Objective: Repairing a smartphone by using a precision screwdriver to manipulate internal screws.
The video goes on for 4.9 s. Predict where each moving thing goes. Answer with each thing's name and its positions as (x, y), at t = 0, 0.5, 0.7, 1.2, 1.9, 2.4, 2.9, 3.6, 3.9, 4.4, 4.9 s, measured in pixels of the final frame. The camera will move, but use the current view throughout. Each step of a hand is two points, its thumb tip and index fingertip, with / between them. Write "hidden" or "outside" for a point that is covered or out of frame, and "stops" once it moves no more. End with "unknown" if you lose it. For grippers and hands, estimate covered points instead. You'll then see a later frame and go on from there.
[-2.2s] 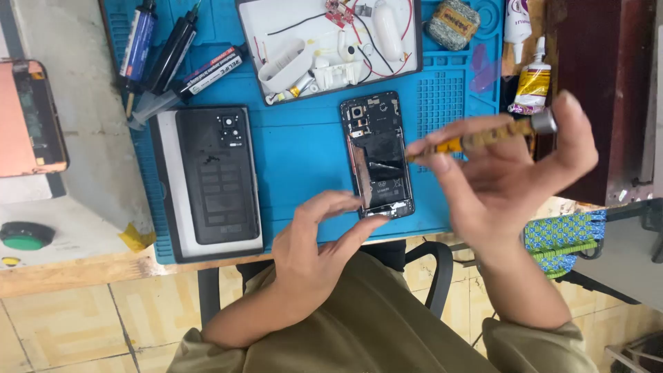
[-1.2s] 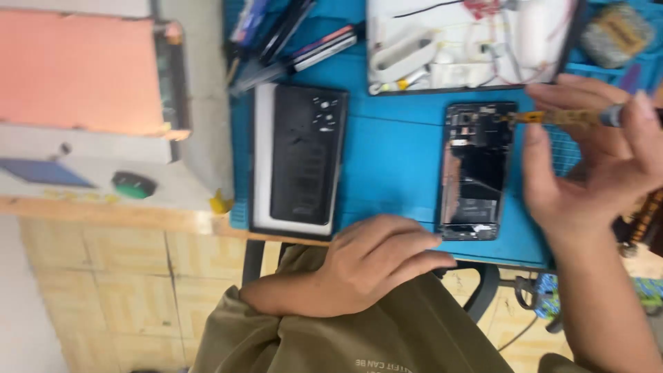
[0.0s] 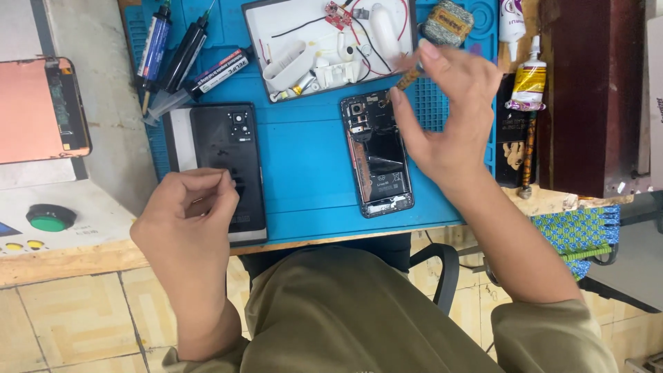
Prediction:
yellow patterned precision screwdriver: (409, 77) (394, 83) (456, 83) (467, 185) (467, 192) (480, 80) (448, 75) (436, 96) (422, 90) (418, 84) (412, 87)
left hand: (227, 180)/(223, 180) (282, 199)/(254, 202) (345, 214)/(306, 211) (384, 228)/(316, 213) (380, 223)/(317, 205) (389, 228)/(374, 211) (372, 223)/(390, 214) (212, 173)/(209, 165) (207, 156)/(201, 146) (204, 143)/(204, 143) (249, 191)/(244, 189)
right hand: (397, 87)/(425, 52) (374, 101)/(407, 52) (406, 100)/(521, 40) (434, 206)/(540, 149) (425, 205)/(541, 157) (439, 96)/(538, 42) (422, 91)/(481, 48) (416, 107)/(468, 76) (400, 100)/(446, 68) (394, 100)/(439, 56) (395, 97)/(429, 61)

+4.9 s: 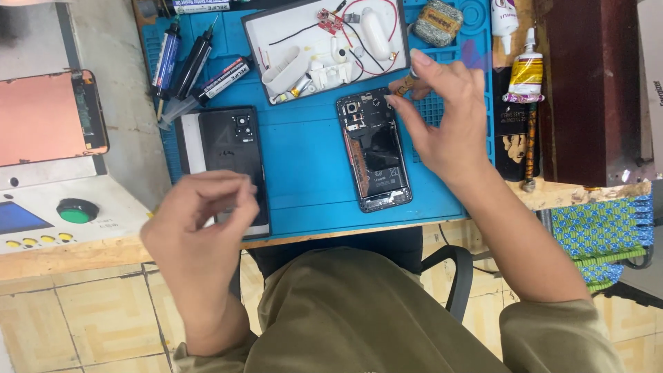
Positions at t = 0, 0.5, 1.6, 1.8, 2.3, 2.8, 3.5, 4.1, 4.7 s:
yellow patterned precision screwdriver: (404, 86) (443, 147) (429, 182) (430, 132) (367, 87) (351, 92) (369, 99) (355, 95) (350, 98)
left hand: (251, 186)/(246, 184) (357, 223)/(319, 215) (368, 216)/(336, 216) (373, 211)/(329, 193) (383, 204)/(367, 195) (367, 203)/(371, 198) (231, 149)/(228, 144) (227, 153)/(223, 150) (238, 176)/(234, 175)
right hand: (390, 96)/(417, 60) (408, 174)/(513, 98) (388, 199)/(480, 153) (395, 144)/(475, 92) (356, 111)/(377, 63) (346, 121)/(355, 68) (354, 109)/(381, 79) (348, 103)/(358, 70) (340, 110)/(349, 73)

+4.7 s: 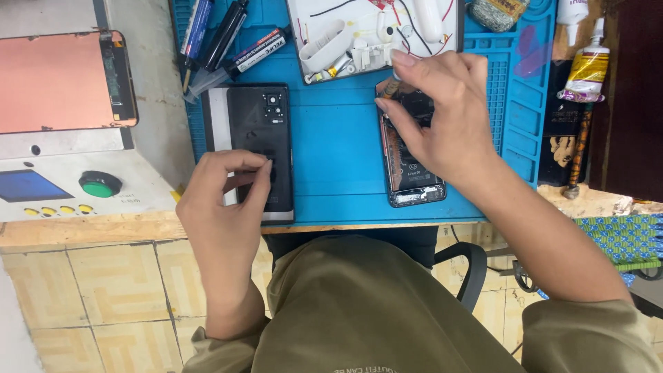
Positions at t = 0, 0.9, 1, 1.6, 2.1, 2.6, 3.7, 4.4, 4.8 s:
yellow patterned precision screwdriver: (392, 86) (493, 198) (496, 205) (475, 224) (448, 126) (429, 94) (418, 106) (412, 103) (401, 104)
left hand: (266, 164)/(263, 163) (390, 225)/(377, 215) (388, 228)/(383, 215) (391, 224)/(364, 215) (399, 178)/(374, 159) (407, 197)/(385, 200) (251, 132)/(241, 123) (260, 147)/(258, 146) (257, 158)/(244, 157)
right hand: (378, 98)/(397, 59) (452, 204)/(581, 163) (452, 209)/(591, 180) (430, 218)/(551, 234) (423, 133)/(485, 112) (409, 107)/(459, 74) (401, 107)/(434, 82) (396, 106)/(423, 80) (384, 111)/(413, 80)

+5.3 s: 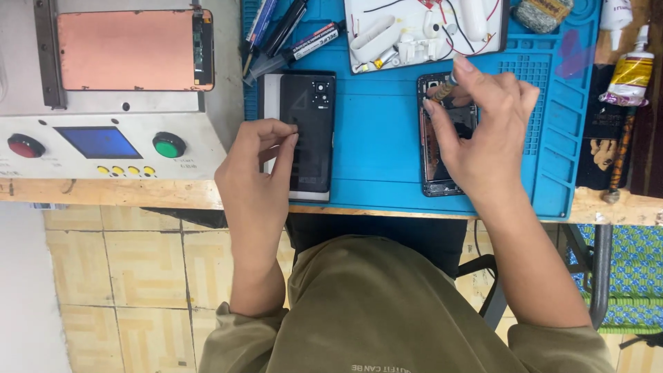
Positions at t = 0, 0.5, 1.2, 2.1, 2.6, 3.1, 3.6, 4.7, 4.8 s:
yellow patterned precision screwdriver: (441, 91) (428, 104) (518, 162) (480, 188) (481, 187) (527, 44) (500, 45) (480, 58) (470, 53)
left hand: (291, 138)/(288, 131) (395, 182)/(374, 174) (436, 200)/(384, 177) (430, 185)/(413, 157) (433, 184)/(416, 150) (442, 201)/(432, 197) (444, 199)/(434, 193) (440, 200)/(429, 192) (442, 208)/(431, 198)
right hand: (429, 100)/(460, 67) (419, 112)/(432, 75) (477, 174)/(591, 122) (451, 193)/(513, 180) (451, 189)/(517, 184) (483, 71)/(580, 0) (470, 71)/(534, 13) (439, 110)/(516, 30) (465, 77)/(495, 29)

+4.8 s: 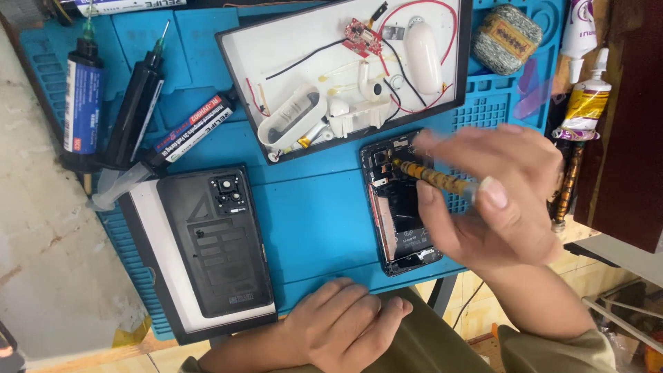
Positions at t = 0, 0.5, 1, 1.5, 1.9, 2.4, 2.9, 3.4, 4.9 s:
yellow patterned precision screwdriver: (436, 178) (438, 181) (443, 163) (626, 132) (525, 118) (544, 115) (571, 115) (530, 114) (433, 198)
left hand: (409, 311)/(396, 306) (412, 308)/(401, 302) (267, 320)/(265, 352) (211, 269)/(207, 260) (201, 269)/(170, 267) (186, 274)/(166, 285) (177, 295)/(177, 305) (233, 299)/(201, 336) (366, 316)/(375, 319)
right hand: (426, 185)/(483, 187) (409, 183)/(475, 190) (410, 164)/(416, 156) (572, 118)/outside (488, 139)/(569, 86) (495, 135)/(605, 87) (505, 128)/(658, 87) (481, 142)/(578, 87) (413, 190)/(454, 192)

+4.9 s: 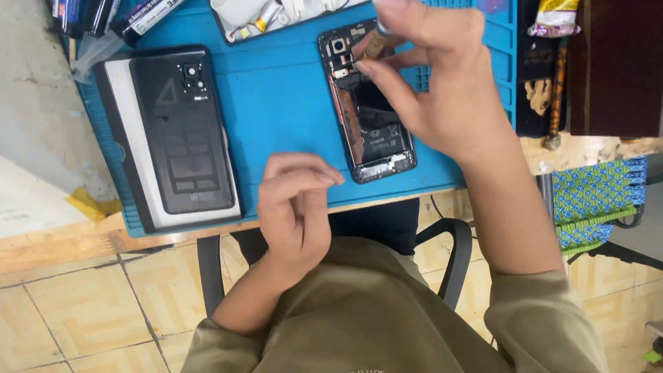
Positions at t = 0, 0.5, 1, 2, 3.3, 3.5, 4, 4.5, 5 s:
yellow patterned precision screwdriver: (374, 46) (492, 107) (466, 224) (518, 178) (445, 161) (427, 165) (428, 156) (424, 153) (415, 149)
left hand: (315, 181)/(323, 182) (348, 224)/(327, 241) (384, 275)/(328, 274) (395, 205)/(392, 203) (229, 203)/(215, 198) (158, 152)/(143, 140) (160, 121)/(158, 121) (172, 145)/(162, 134) (175, 152)/(172, 134)
right hand: (364, 60)/(377, 4) (444, 93)/(654, 72) (441, 248)/(534, 181) (466, 168)/(604, 170) (412, 148)/(470, 157) (413, 150)/(451, 174) (409, 148)/(460, 147) (399, 154)/(447, 150) (398, 150)/(436, 137)

